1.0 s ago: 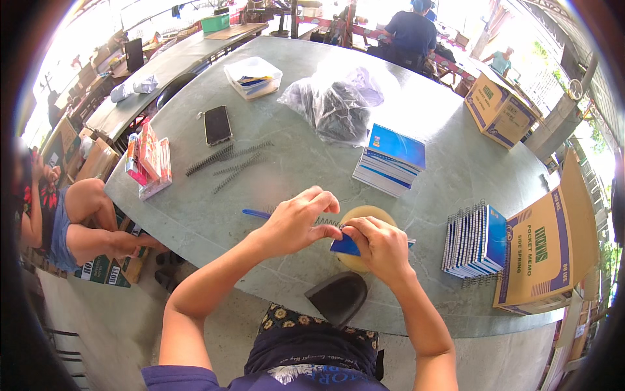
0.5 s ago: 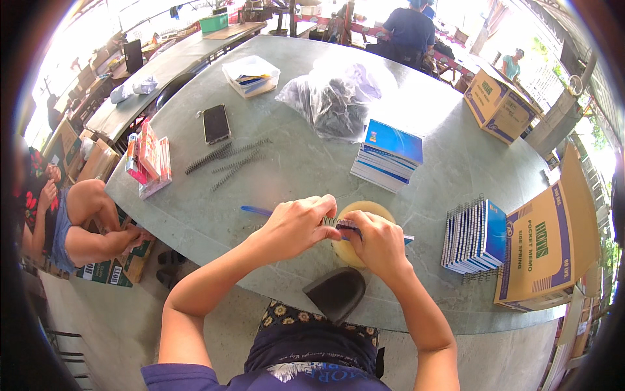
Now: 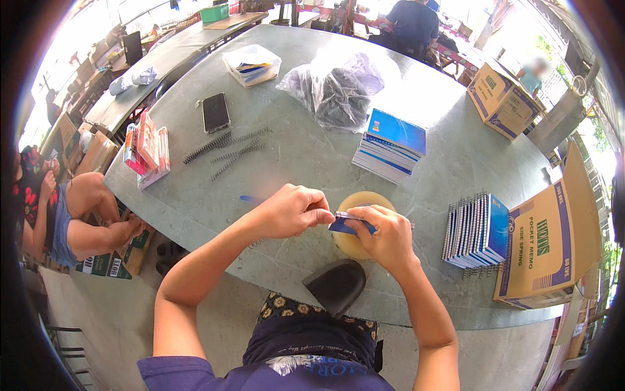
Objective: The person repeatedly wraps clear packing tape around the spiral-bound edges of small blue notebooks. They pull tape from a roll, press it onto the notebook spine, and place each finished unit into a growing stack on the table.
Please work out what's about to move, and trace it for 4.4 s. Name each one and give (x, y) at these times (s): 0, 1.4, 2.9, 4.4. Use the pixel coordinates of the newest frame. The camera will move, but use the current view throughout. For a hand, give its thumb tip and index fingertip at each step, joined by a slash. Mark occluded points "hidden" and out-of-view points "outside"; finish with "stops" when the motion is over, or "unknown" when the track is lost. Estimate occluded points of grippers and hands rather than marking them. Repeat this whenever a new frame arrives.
small blue notebook: (359, 225) (374, 226) (369, 223) (504, 228)
black rounded rubber pad: (336, 284) (350, 214) (367, 290) (369, 290)
left hand: (334, 212)/(321, 224) (333, 216)/(347, 203) (362, 273)/(371, 259) (390, 200)/(390, 180)
right hand: (350, 221)/(353, 217) (378, 227)/(380, 214) (379, 235)/(377, 213) (489, 249)/(497, 235)

